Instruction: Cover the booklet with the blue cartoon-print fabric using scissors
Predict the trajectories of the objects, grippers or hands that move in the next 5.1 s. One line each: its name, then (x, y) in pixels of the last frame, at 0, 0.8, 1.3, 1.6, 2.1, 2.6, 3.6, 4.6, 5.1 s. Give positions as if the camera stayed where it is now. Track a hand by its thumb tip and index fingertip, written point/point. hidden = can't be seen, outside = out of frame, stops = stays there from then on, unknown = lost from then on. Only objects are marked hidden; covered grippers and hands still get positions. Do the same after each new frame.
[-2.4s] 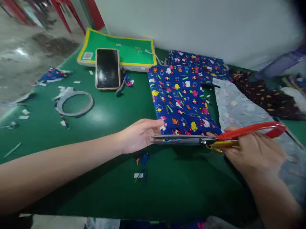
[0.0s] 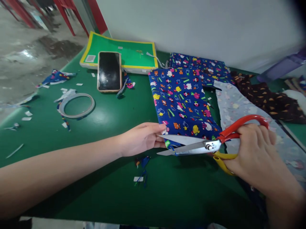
scissors with red and yellow handles: (214, 146) (217, 149) (213, 147) (211, 147) (210, 145) (209, 145) (207, 146) stops
right hand: (216, 149)/(233, 136) (219, 151)/(235, 133) (220, 152)/(235, 131) (221, 151)/(237, 133) (229, 152)/(236, 132) unknown

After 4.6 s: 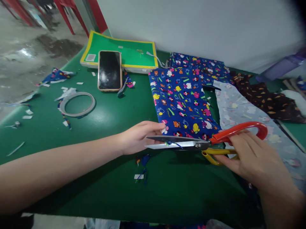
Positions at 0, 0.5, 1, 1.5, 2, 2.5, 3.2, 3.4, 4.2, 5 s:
scissors with red and yellow handles: (203, 145) (205, 145) (223, 145) (227, 125) (218, 122) (215, 124) (208, 123) (207, 123) (203, 122) (211, 127)
left hand: (169, 125)/(168, 131) (170, 126)/(170, 135) (170, 126)/(176, 136) (175, 159)/(166, 144) (156, 157)/(157, 147) (153, 150)/(147, 152) (149, 141)/(150, 141) (146, 131)/(149, 124) (158, 115)/(163, 113) (162, 122)/(163, 115)
right hand: (216, 151)/(222, 140) (214, 151)/(227, 144) (224, 151)/(247, 145) (222, 138)/(250, 132) (217, 137)/(239, 126) (216, 138)/(236, 126) (212, 140)/(229, 123) (213, 139)/(227, 124) (210, 139)/(219, 124) (247, 111)/(225, 105)

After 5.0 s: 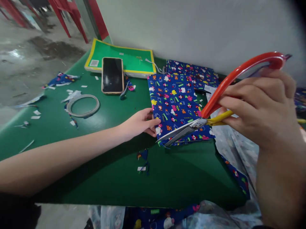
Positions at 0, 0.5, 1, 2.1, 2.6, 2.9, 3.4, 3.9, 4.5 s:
scissors with red and yellow handles: (201, 123) (189, 123) (186, 127) hidden (205, 107) (204, 112) (203, 123) (207, 139) (208, 139)
left hand: (161, 120)/(162, 114) (162, 121)/(163, 115) (161, 121)/(162, 114) (162, 121)/(162, 114) (161, 123)/(159, 113) (160, 126)/(161, 125) (160, 127)/(162, 122) (159, 123)/(161, 117) (164, 119)/(167, 120)
right hand: (227, 110)/(210, 105) (208, 107)/(203, 101) (206, 111)/(203, 111) unknown

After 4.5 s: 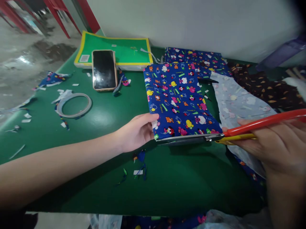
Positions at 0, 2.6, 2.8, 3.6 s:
scissors with red and yellow handles: (216, 137) hidden (220, 136) (235, 125)
left hand: (160, 116)/(165, 116) (165, 119)/(171, 113) (165, 119)/(170, 113) (165, 123)/(169, 117)

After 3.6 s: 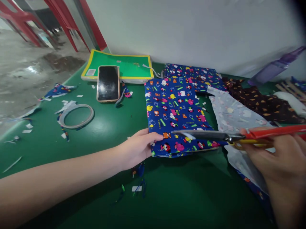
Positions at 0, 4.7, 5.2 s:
scissors with red and yellow handles: (233, 137) hidden (220, 125)
left hand: (165, 136)/(169, 129) (159, 131)/(159, 136) (159, 132)/(161, 134)

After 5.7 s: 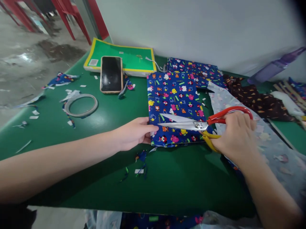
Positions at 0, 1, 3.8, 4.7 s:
scissors with red and yellow handles: (202, 127) (216, 141) (211, 143) (208, 141)
left hand: (161, 129)/(163, 124) (165, 121)/(169, 118) (165, 125)/(173, 121) (166, 126)/(172, 122)
right hand: (206, 130)/(221, 123) (223, 135)/(246, 135) (221, 140)/(232, 136) (223, 133)/(229, 133)

